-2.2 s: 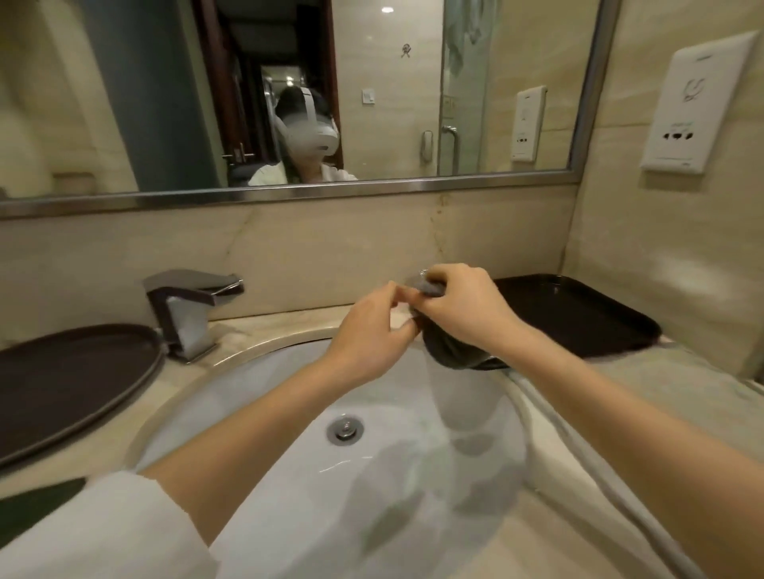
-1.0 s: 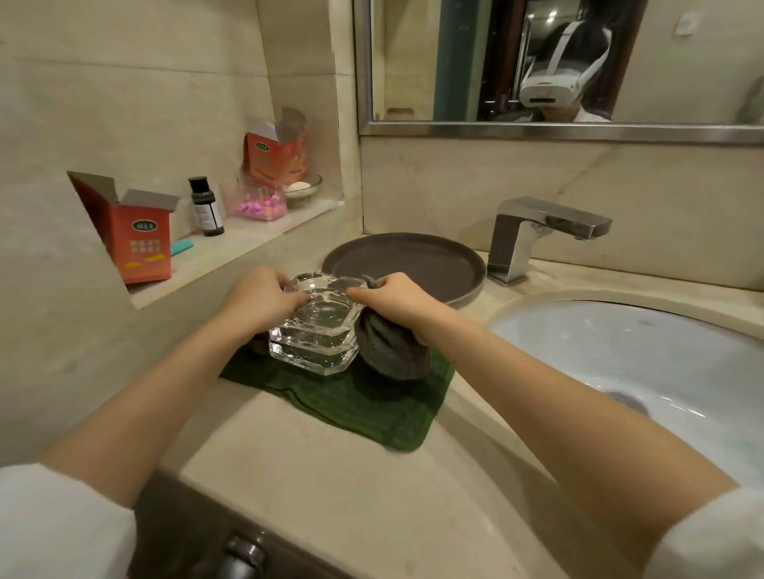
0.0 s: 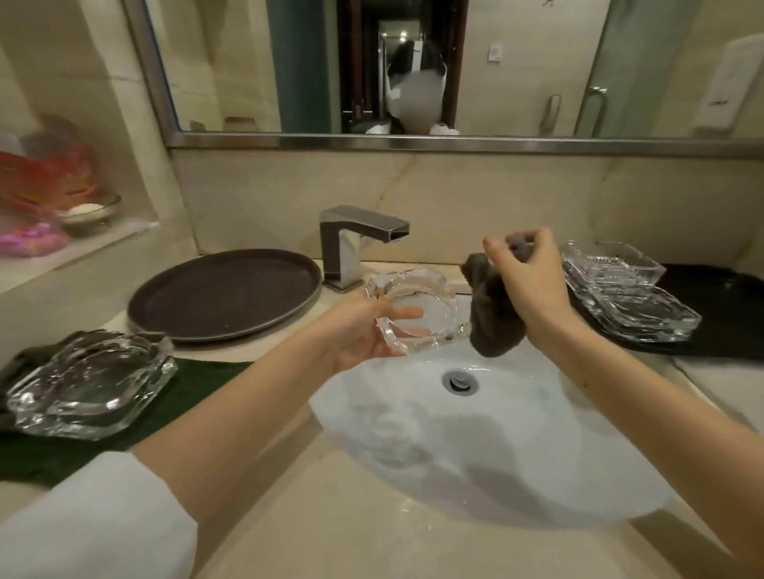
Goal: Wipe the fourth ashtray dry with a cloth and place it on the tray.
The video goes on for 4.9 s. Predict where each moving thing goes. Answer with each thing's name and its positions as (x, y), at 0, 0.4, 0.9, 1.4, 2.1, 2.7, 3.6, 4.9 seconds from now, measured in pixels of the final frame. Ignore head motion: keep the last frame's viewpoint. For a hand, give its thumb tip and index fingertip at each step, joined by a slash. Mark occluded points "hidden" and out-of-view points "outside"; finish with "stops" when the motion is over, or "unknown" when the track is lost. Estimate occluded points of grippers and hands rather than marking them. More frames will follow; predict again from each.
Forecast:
dark gray cloth: (494, 301) (424, 332) (426, 372) (417, 375) (415, 372) (453, 327) (504, 337) (449, 326)
clear octagonal glass ashtray: (418, 310) (423, 335) (417, 338) (426, 344) (408, 332) (428, 343) (454, 371) (412, 310)
left hand: (400, 315)/(409, 299) (410, 324)/(420, 311) (390, 298)/(398, 303) (399, 306)/(412, 315) (379, 288)/(389, 296) (403, 302)/(408, 306) (443, 324)/(455, 320) (388, 283)/(389, 274)
right hand: (483, 237)/(501, 235) (437, 348)/(424, 330) (432, 382)/(417, 381) (430, 386)/(408, 380) (429, 371)/(407, 374) (460, 324)/(459, 329) (472, 309)/(462, 325) (449, 279)/(438, 280)

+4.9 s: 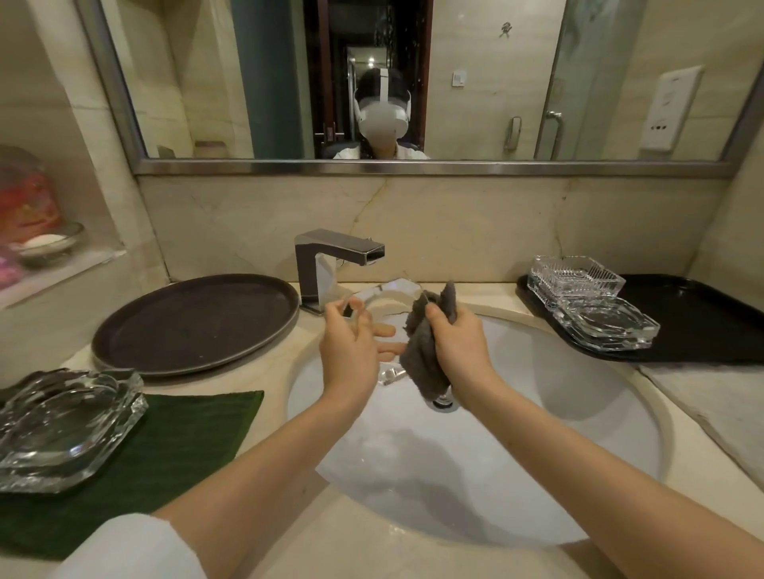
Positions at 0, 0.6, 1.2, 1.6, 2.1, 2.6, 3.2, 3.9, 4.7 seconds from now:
dark gray cloth: (426, 346) (409, 365) (401, 338) (433, 334) (419, 391) (387, 334) (402, 340) (376, 324) (381, 345)
clear octagonal glass ashtray: (389, 332) (378, 324) (373, 319) (397, 311) (413, 328) (426, 319) (402, 332) (432, 321) (411, 331)
left hand: (364, 306)/(365, 298) (350, 299)/(351, 289) (366, 321)/(347, 306) (413, 324)/(437, 325) (405, 336)/(423, 339) (371, 312)/(403, 306) (389, 302)/(409, 307) (328, 282)/(384, 286) (389, 306)/(387, 321)
right hand: (424, 300)/(413, 302) (423, 318)/(416, 318) (398, 306)/(396, 307) (427, 304)/(422, 301) (417, 312)/(418, 309) (438, 297)/(427, 309) (421, 299)/(416, 279) (459, 300)/(450, 297) (428, 302)/(420, 302)

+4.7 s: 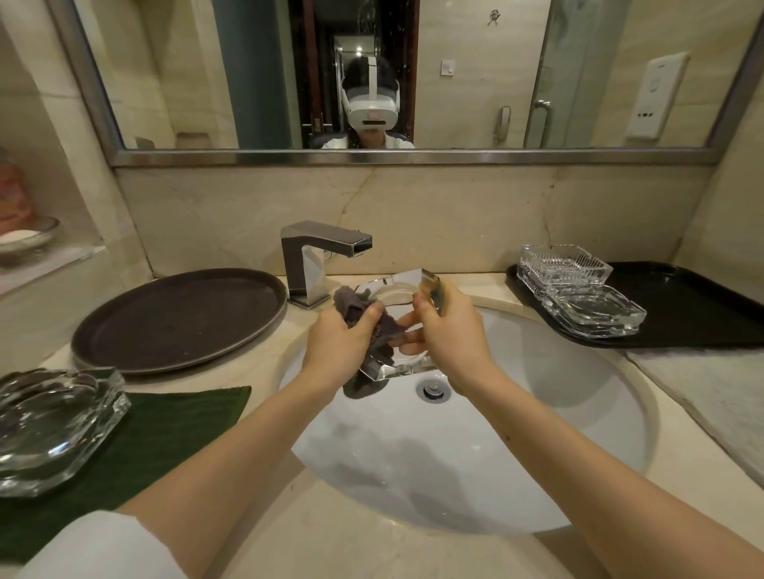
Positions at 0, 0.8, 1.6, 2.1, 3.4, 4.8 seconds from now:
dark gray cloth: (370, 337) (384, 339) (360, 368) (371, 317) (400, 308) (410, 339)
clear octagonal glass ashtray: (400, 322) (416, 305) (431, 365) (407, 314) (389, 313) (375, 316)
left hand: (377, 297)/(376, 312) (389, 316)/(385, 304) (406, 347)/(404, 335) (380, 298)/(378, 291) (368, 277)/(392, 289) (342, 291)/(362, 304)
right hand: (417, 292)/(409, 293) (437, 289)/(432, 289) (404, 318)/(407, 325) (426, 281)/(420, 284) (385, 317)/(383, 303) (417, 367)/(390, 342)

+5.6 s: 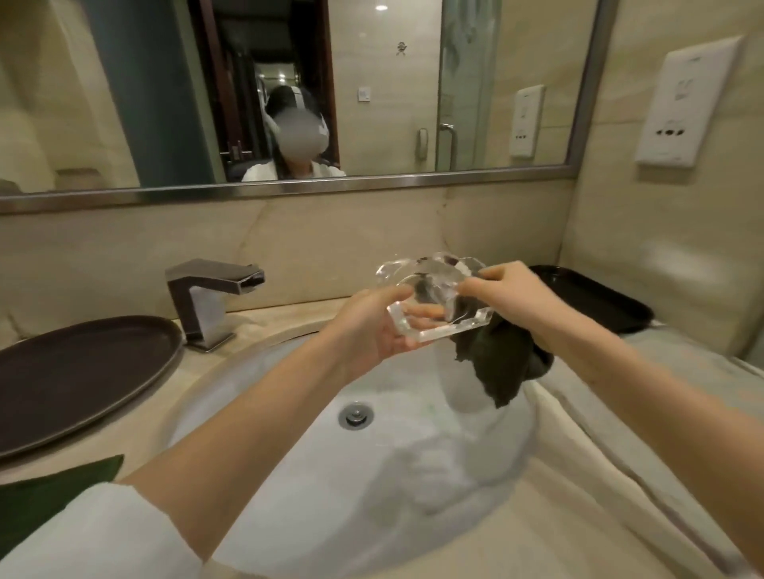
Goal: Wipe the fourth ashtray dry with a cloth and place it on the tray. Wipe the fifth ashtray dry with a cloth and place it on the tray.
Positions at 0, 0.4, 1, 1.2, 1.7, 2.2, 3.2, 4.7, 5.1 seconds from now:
dark gray cloth: (501, 352) (625, 305) (579, 305) (572, 305) (565, 310) (549, 249) (90, 470) (282, 322) (261, 382)
clear octagonal glass ashtray: (437, 308) (556, 256) (537, 269) (530, 275) (526, 280) stops
clear octagonal glass ashtray: outside outside outside outside outside outside outside (264, 366) (274, 398)
left hand: (416, 289)/(433, 290) (526, 259)/(505, 258) (533, 283)/(499, 267) (524, 290)/(496, 276) (516, 293)/(498, 278) (540, 242)/(528, 221) outside (225, 358)/(243, 351) (232, 364)/(269, 372)
right hand: (451, 288)/(453, 304) (566, 247)/(580, 266) (543, 271)/(548, 282) (534, 279)/(538, 288) (526, 274)/(542, 283) (535, 242)/(545, 241) (90, 404)/(25, 410) (278, 337)/(274, 285) (246, 425)/(240, 422)

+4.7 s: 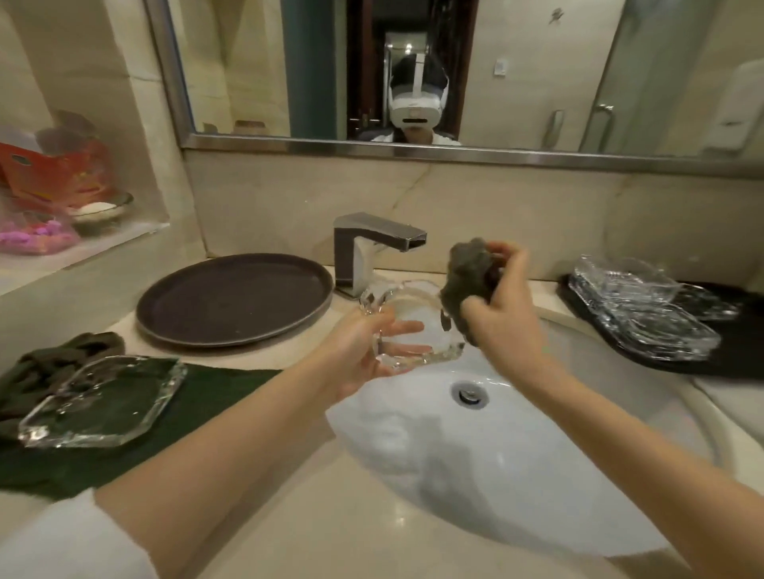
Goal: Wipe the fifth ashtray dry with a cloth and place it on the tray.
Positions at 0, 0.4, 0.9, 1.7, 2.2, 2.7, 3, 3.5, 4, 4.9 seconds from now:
dark gray cloth: (469, 284) (431, 338) (440, 339) (435, 346) (443, 338) (454, 355) (450, 361) (470, 341) (456, 353) (454, 357)
clear octagonal glass ashtray: (412, 325) (415, 355) (416, 362) (423, 363) (437, 380) (449, 391) (415, 336) (439, 350) (421, 327) (420, 343)
left hand: (398, 308)/(411, 305) (397, 315)/(424, 332) (402, 317)/(423, 327) (393, 315)/(417, 327) (422, 347)/(433, 338) (435, 341)/(444, 348) (394, 309)/(400, 303) (420, 320)/(424, 323) (403, 309)/(404, 302) (397, 295)/(402, 299)
right hand: (461, 298)/(470, 246) (420, 374)/(402, 370) (421, 377)/(404, 340) (433, 396)/(391, 375) (429, 327)/(419, 314) (450, 318)/(458, 337) (462, 310)/(453, 326) (440, 317)/(461, 301) (437, 326)/(459, 319) (439, 337)/(461, 322)

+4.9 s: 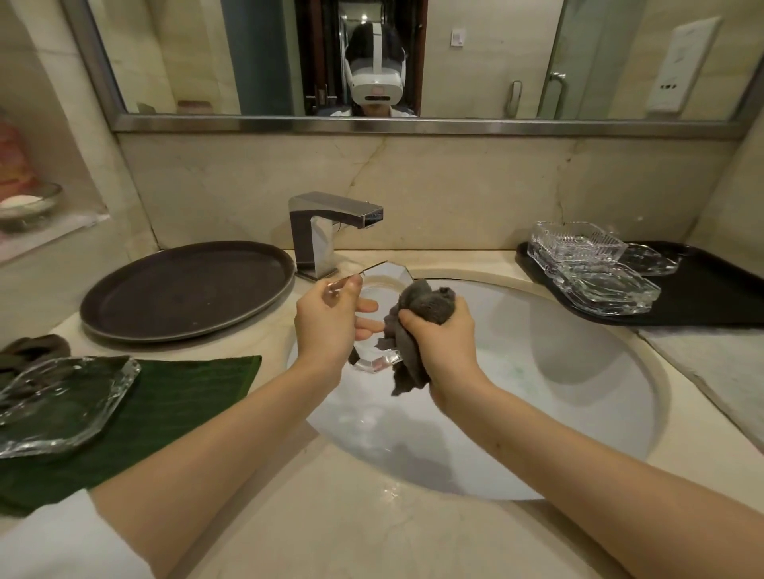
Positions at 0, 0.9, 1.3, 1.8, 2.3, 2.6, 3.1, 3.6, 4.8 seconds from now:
dark gray cloth: (414, 328) (410, 322) (429, 307) (428, 326) (421, 310) (393, 306) (410, 305) (447, 278) (414, 292)
clear octagonal glass ashtray: (375, 316) (374, 304) (404, 342) (385, 320) (380, 316) (378, 315) (380, 311) (388, 307) (388, 321)
left hand: (354, 272)/(359, 276) (343, 271)/(346, 274) (397, 294)/(404, 298) (373, 276)/(376, 275) (368, 275)/(366, 273) (362, 271)/(364, 274) (361, 267)/(367, 268) (361, 262)/(364, 265) (380, 282)/(408, 273)
right hand: (399, 310)/(419, 294) (400, 298)/(407, 296) (412, 295)/(413, 289) (406, 299)/(418, 297) (406, 312)/(412, 284) (374, 331)/(393, 288) (386, 344)/(357, 288) (454, 290)/(432, 282) (400, 309)/(396, 286)

